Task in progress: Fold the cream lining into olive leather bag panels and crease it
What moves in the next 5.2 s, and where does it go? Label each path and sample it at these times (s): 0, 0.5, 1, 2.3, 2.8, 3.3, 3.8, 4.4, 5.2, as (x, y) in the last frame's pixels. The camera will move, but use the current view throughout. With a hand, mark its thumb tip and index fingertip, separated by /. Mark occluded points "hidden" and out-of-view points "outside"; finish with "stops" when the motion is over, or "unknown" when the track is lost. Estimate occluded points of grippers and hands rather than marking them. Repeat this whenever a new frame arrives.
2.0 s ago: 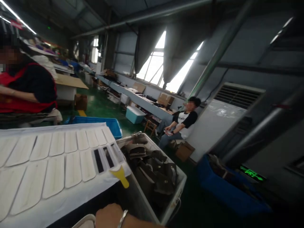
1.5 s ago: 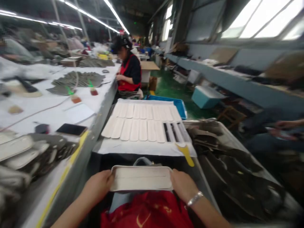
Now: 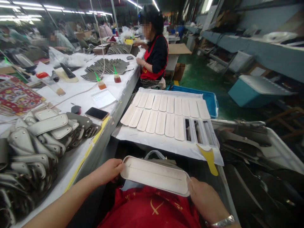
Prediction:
olive leather bag with cream lining panel: (155, 176) (156, 176) (156, 174) (146, 175) stops
left hand: (125, 164)/(121, 172) (127, 165)/(123, 172) (130, 163)/(124, 170) (170, 190)/(176, 184) (171, 193)/(178, 185) (174, 195)/(179, 185) (170, 190)/(180, 185) (168, 188)/(178, 183) (179, 170)/(181, 162)
right hand: (189, 181)/(189, 188) (193, 183)/(191, 188) (189, 178)/(190, 187) (186, 175)/(187, 176) (183, 172)/(189, 183) unknown

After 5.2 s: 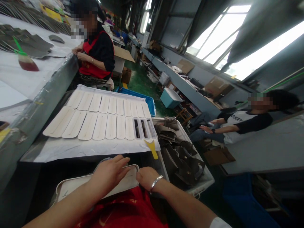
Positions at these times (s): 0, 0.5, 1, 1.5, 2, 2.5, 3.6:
olive leather bag with cream lining panel: (95, 189) (103, 188) (92, 185) (91, 185) (90, 184) (102, 185) (105, 183)
left hand: (129, 167)/(131, 159) (127, 165)/(128, 169) (129, 185)/(135, 180) (131, 185)/(134, 181) (132, 185)/(134, 179) (126, 165)/(131, 159) (64, 189)/(72, 178)
right hand: (138, 173)/(140, 179) (137, 173)/(140, 178) (137, 174)/(140, 179) (137, 166)/(138, 179) (133, 171)/(139, 178) stops

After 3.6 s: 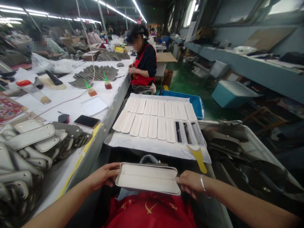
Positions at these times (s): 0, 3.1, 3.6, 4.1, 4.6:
left hand: (122, 170)/(126, 164) (155, 169)/(161, 173) (150, 172)/(156, 175) (152, 164)/(150, 169) (153, 171)/(162, 167)
right hand: (175, 178)/(184, 191) (167, 162)/(168, 166) (174, 176)/(169, 173) (173, 172)/(168, 171) (174, 177)/(168, 170)

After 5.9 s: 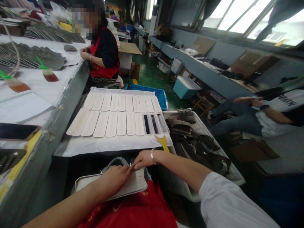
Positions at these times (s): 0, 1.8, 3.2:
olive leather bag with cream lining panel: (113, 184) (102, 187) (105, 188)
right hand: (136, 170)/(135, 169) (89, 175)/(86, 177) (140, 191)/(138, 190)

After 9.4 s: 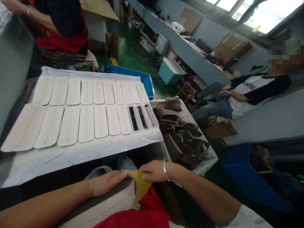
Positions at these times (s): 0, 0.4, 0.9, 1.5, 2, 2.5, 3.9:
olive leather bag with cream lining panel: (102, 206) (97, 208) (97, 210) (97, 214) (92, 221) (90, 220) (100, 221)
yellow plastic scraper: (143, 181) (139, 178) (140, 181) (140, 185) (140, 184) (142, 175) (157, 183)
left hand: (129, 171)/(135, 185) (123, 163)/(136, 186) (125, 172)/(126, 187) (126, 179)/(127, 190) (127, 182)/(132, 185) (129, 181)/(128, 191) (133, 186)/(136, 179)
right hand: (142, 180)/(140, 177) (127, 167)/(133, 169) (124, 173)/(131, 173) (125, 176)/(132, 177) (122, 178)/(131, 178) (124, 176)/(132, 171) (145, 173)/(150, 174)

